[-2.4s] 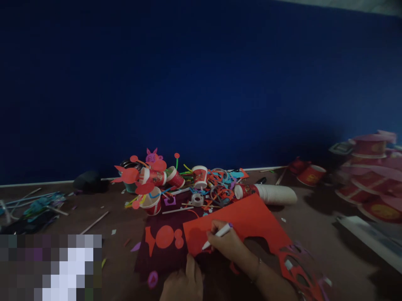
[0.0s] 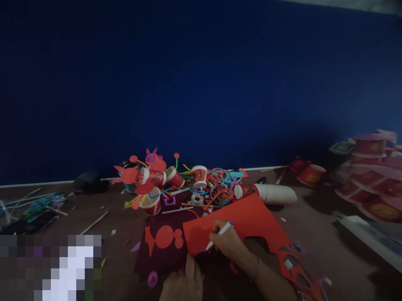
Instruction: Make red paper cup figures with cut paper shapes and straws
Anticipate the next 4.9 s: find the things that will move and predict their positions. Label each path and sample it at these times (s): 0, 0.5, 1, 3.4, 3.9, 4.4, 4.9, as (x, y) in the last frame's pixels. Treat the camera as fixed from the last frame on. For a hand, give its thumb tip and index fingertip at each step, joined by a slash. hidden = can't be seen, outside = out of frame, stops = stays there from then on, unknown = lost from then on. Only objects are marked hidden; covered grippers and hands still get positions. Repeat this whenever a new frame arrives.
white marker with purple end: (220, 235) (214, 239) (212, 239) (219, 231) (214, 246) (220, 254) (193, 203)
left hand: (192, 271)/(192, 263) (192, 271)/(193, 263) (191, 271)/(193, 263) (191, 264)/(194, 266) (184, 263)/(194, 255) unknown
right hand: (211, 235)/(217, 235) (201, 238)/(208, 240) (200, 237)/(207, 240) (208, 225)/(215, 233) (197, 243)/(206, 247) (200, 261)/(205, 264) (196, 208)/(195, 206)

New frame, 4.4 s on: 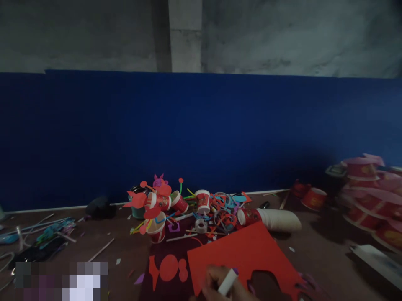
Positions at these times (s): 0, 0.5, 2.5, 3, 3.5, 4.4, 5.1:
white marker with purple end: (226, 285) (198, 229) hidden hidden hidden hidden hidden
large red paper sheet: (242, 253) hidden (199, 197) (200, 196) (202, 198) (208, 201) (211, 201)
black-handled scissors: hidden hidden (221, 246) (218, 240) (215, 242) (213, 245) (213, 246)
right hand: (206, 293)/(211, 297) (201, 234)/(199, 232) (218, 239)/(216, 236) (223, 249)/(214, 235) (208, 253)/(210, 251) (210, 255)/(213, 257) (210, 256)/(211, 258)

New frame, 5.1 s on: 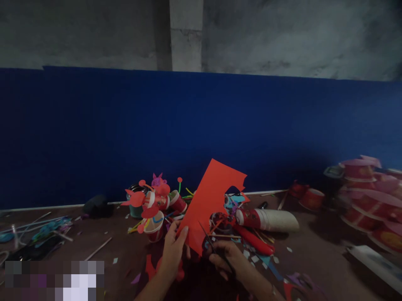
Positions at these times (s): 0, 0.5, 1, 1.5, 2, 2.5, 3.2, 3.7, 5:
large red paper sheet: (209, 201) (213, 202) (218, 206) (226, 213) (231, 219) (236, 231) (241, 237) (247, 247) (253, 261)
black-handled scissors: (210, 245) (210, 246) (213, 244) (215, 244) (218, 247) (220, 249) (220, 248) (222, 251) (211, 247)
left hand: (189, 225)/(187, 226) (191, 227)/(188, 232) (193, 228)/(193, 230) (199, 232)/(198, 239) (199, 232)/(195, 241) (201, 237)/(196, 246) (203, 239)/(200, 246) (205, 246)/(202, 255) (198, 233)/(196, 238)
right hand: (207, 256)/(208, 257) (208, 260)/(210, 260) (209, 256)/(212, 258) (212, 256)/(212, 257) (216, 259)/(216, 263) (219, 264)/(218, 263) (217, 260)/(218, 262) (222, 267)/(223, 269) (205, 255)/(202, 253)

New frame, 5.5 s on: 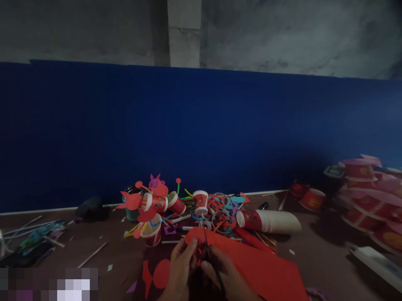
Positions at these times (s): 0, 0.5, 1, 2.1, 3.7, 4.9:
small red paper cutout: (195, 237) (195, 237) (196, 237) (195, 237) (193, 240) (208, 238)
left hand: (199, 238)/(196, 245) (198, 238)/(195, 246) (199, 238)/(196, 244) (199, 237)/(197, 238) (200, 236)/(196, 244) (207, 243)/(199, 248)
right hand: (201, 264)/(201, 264) (201, 263)/(201, 265) (200, 262)/(202, 266) (202, 259)/(207, 266) (200, 263)/(207, 270) unknown

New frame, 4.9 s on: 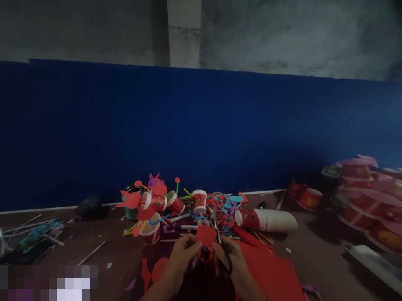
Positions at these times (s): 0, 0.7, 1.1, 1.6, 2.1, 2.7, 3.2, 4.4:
small red paper cutout: (206, 237) (196, 230) (198, 231) (198, 232) (198, 233) (196, 235) (195, 236) (194, 243)
left hand: (205, 241)/(197, 246) (195, 234)/(189, 242) (197, 237)/(189, 243) (196, 237)/(189, 242) (196, 236)/(188, 243) (196, 237)/(189, 243) (197, 238)/(190, 245) (196, 247)/(193, 248)

